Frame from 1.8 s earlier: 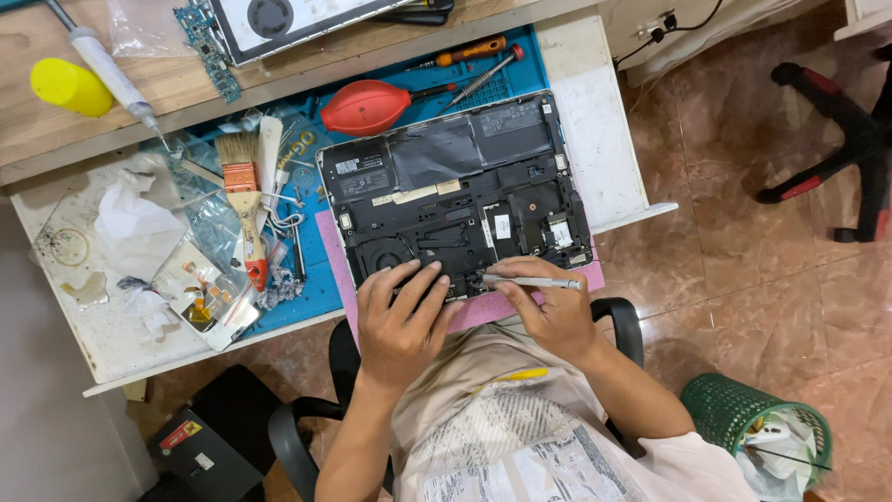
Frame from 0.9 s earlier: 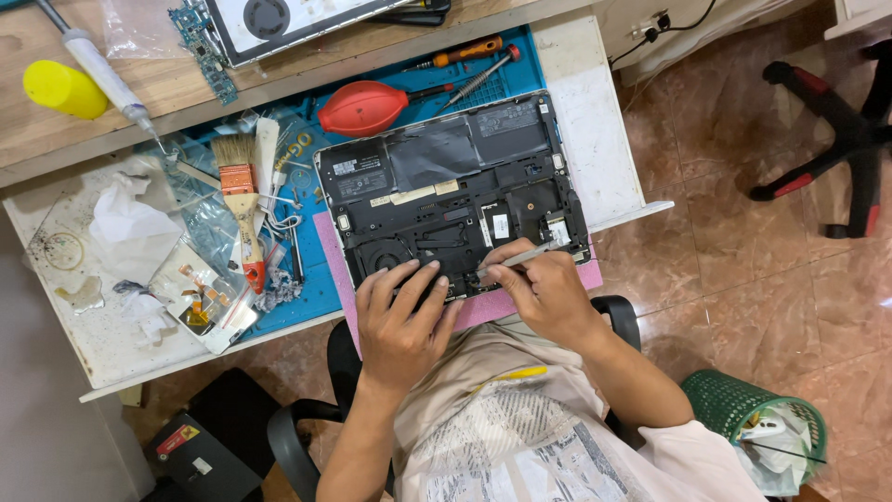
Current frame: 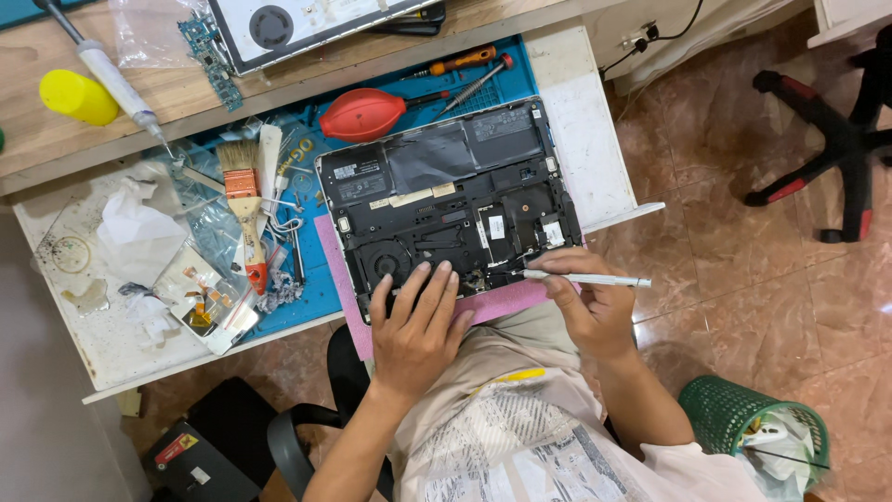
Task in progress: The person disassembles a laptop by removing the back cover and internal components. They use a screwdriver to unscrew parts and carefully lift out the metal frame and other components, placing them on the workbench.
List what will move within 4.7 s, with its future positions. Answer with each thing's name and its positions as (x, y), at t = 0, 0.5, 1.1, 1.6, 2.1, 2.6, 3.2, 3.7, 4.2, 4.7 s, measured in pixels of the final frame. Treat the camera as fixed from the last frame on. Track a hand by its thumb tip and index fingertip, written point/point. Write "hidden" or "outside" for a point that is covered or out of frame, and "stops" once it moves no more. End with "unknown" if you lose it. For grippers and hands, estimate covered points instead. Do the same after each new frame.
slim silver hand tool: (585, 278) (558, 289) (452, 317) (428, 278) (511, 247) (603, 233) (490, 367) (442, 367) (441, 345) (451, 333)
left hand: (474, 308)/(456, 276) (495, 320)/(451, 267) (422, 307)/(375, 246) (412, 306)/(363, 252) (430, 303)/(383, 243) (435, 302)/(393, 242) (390, 294)/(380, 257) (401, 338)/(402, 319) (410, 316)/(412, 302) (407, 323)/(365, 298)
right hand: (548, 276)/(546, 268) (543, 280)/(526, 271) (467, 283)/(445, 280) (452, 248)/(420, 235) (523, 215)/(495, 205) (600, 218)/(564, 195) (478, 320)/(460, 311) (447, 321)/(434, 312) (441, 306)/(429, 294) (445, 308)/(433, 291)

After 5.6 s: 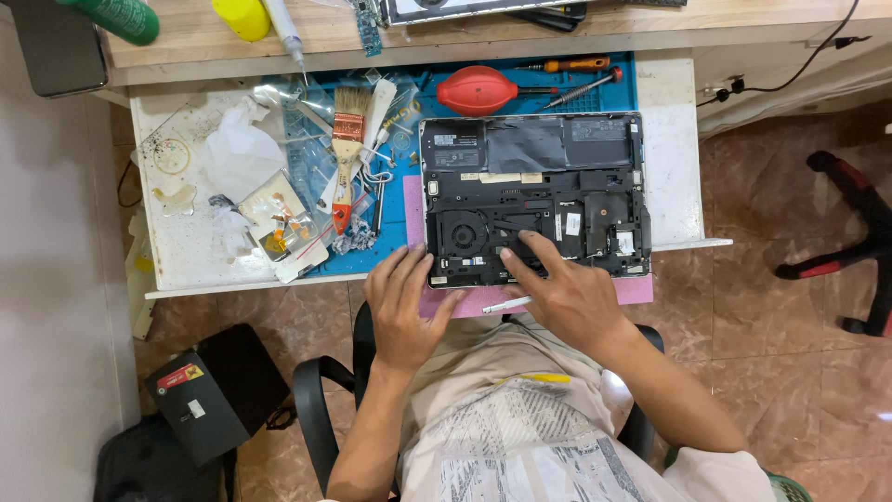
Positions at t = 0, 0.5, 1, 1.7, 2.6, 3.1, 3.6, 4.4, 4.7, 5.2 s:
slim silver hand tool: (513, 303) (546, 303) (586, 310) (558, 314) (527, 263) (642, 224) (659, 219) (680, 221) (679, 223) (688, 228)
left hand: (467, 287)/(432, 256) (468, 289)/(437, 257) (472, 289)/(450, 265) (531, 296)/(527, 270) (522, 281)/(506, 253) (481, 275)/(444, 225) (492, 264)/(454, 210) (479, 258)/(456, 216) (477, 257)/(459, 221) (477, 266)/(463, 229)
right hand: (511, 283)/(504, 254) (538, 285)/(537, 263) (582, 285)/(580, 277) (563, 283)/(561, 277) (542, 279)/(546, 262) (629, 228)/(647, 201) (637, 228)/(646, 208) (652, 223)/(660, 198) (652, 224)/(663, 198) (664, 225)/(676, 197)

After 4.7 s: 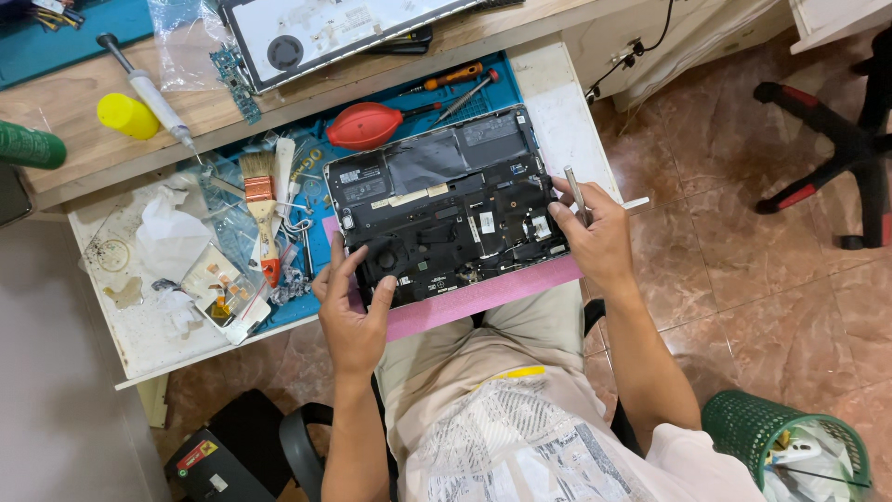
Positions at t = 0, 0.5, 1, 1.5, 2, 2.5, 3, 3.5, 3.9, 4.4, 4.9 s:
slim silver hand tool: (577, 197) (584, 199) (618, 176) (632, 163) (661, 279) (663, 284) (651, 277) (645, 275) (650, 280) (638, 289) (635, 287)
black metal laptop inner frame: (452, 230) (457, 228) (478, 209) (467, 185) (490, 306) (495, 331) (491, 338) (490, 336) (484, 331) (473, 325) (474, 326)
left hand: (390, 277)/(365, 248) (389, 286)/(365, 255) (407, 275)/(389, 242) (382, 234)/(285, 191) (380, 308)/(381, 304) (391, 346)/(404, 363) (393, 371)/(405, 390) (395, 365)/(401, 382) (386, 358)/(345, 360) (369, 332)/(321, 310) (359, 331)/(336, 309)
right hand: (553, 203)/(555, 178) (563, 202)/(565, 174) (592, 182)/(597, 154) (583, 170)/(596, 138) (605, 281)/(607, 277) (608, 296)/(612, 290) (589, 283)/(595, 282) (585, 287)/(591, 280) (587, 287)/(591, 286) (571, 296)/(580, 291) (570, 293)/(578, 288)

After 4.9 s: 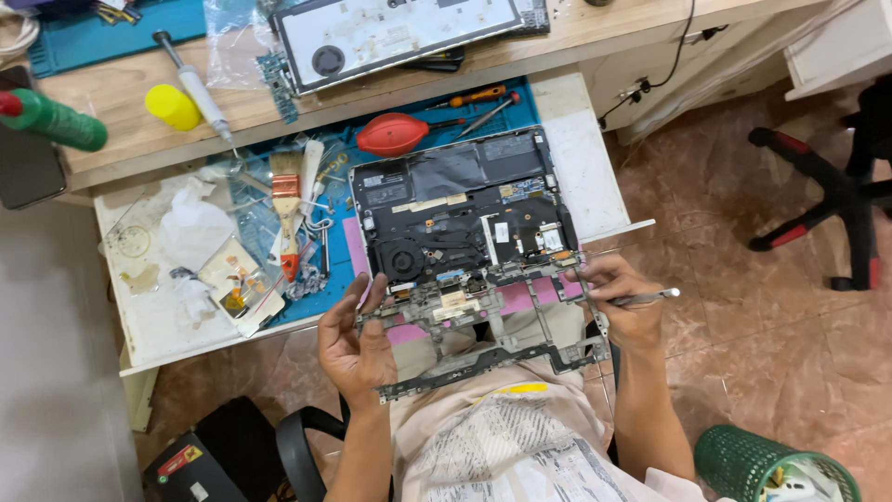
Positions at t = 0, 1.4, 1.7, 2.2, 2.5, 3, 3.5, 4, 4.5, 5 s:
slim silver hand tool: (643, 297) (637, 297) (644, 311) (639, 315) (647, 303) (629, 249) (599, 241) (594, 240) (601, 235) (643, 215)
black metal laptop inner frame: (485, 328) (479, 321) (473, 322) (472, 321) (486, 309) (454, 218) (443, 220) (442, 225) (457, 202) (485, 198)
left hand: (376, 323)/(354, 301) (344, 326)/(350, 307) (348, 322)/(347, 295) (345, 326)/(347, 298) (350, 336)/(343, 297) (441, 311)/(427, 264) (450, 291)/(436, 266) (462, 288)/(452, 271) (384, 280)/(418, 260) (259, 284)/(246, 250)
right hand: (580, 300)/(587, 296) (579, 299)/(586, 296) (580, 301)/(588, 300) (582, 297)/(587, 299) (594, 301)/(601, 288) (567, 266)/(572, 260) (554, 263)/(553, 256) (551, 265)/(548, 258) (566, 252)/(566, 246) (588, 237)/(588, 227)

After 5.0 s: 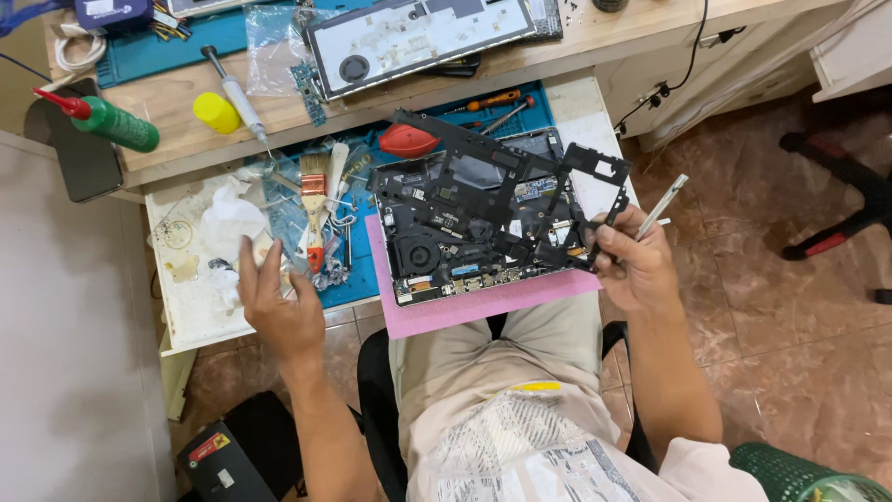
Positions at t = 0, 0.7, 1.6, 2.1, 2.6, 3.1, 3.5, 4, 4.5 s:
slim silver hand tool: (656, 211) (654, 174) (724, 175) (728, 196) (723, 197) (714, 199) (713, 199) (705, 201) (654, 183)
black metal laptop inner frame: (502, 195) (505, 192) (570, 159) (579, 180) (573, 184) (562, 188) (561, 188) (551, 193) (496, 216)
left hand: (290, 273)/(280, 240) (265, 263)/(246, 244) (445, 297)/(437, 278) (473, 296)/(464, 270) (472, 294)/(463, 260) (473, 308)/(461, 268) (480, 307)/(459, 260) (478, 306)/(444, 241) (454, 286)/(396, 190)
right hand: (602, 233)/(602, 223) (600, 207)/(603, 199) (666, 197)/(666, 185) (672, 218)/(674, 205) (665, 221)/(666, 208) (657, 223)/(658, 211) (656, 224)/(661, 212) (651, 225)/(652, 217) (603, 218)/(608, 209)

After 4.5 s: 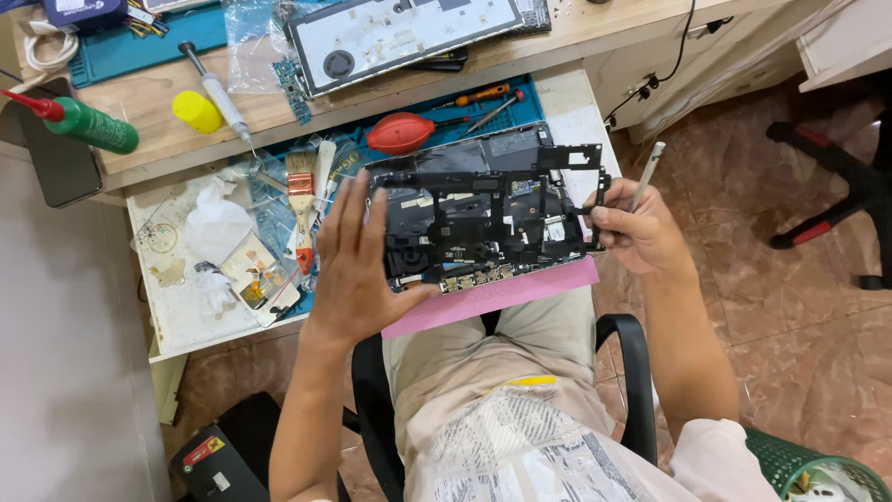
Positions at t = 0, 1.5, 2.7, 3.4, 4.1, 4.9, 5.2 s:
slim silver hand tool: (645, 177) (531, 304) (477, 310) (540, 303) (506, 296) (494, 323) (505, 310)
black metal laptop inner frame: (488, 213) (461, 217) (447, 213) (467, 213) (465, 215) (457, 237) (472, 236)
left hand: (446, 286)/(385, 190) (426, 292)/(401, 192) (417, 295)/(387, 199) (435, 294)/(415, 196) (431, 291)/(410, 195) (451, 300)/(443, 204) (457, 308)/(451, 209)
right hand: (596, 213)/(600, 205) (518, 288)/(517, 283) (475, 298)/(475, 282) (538, 278)/(536, 269) (520, 266)/(508, 263) (498, 284)/(496, 284) (516, 269)/(500, 265)

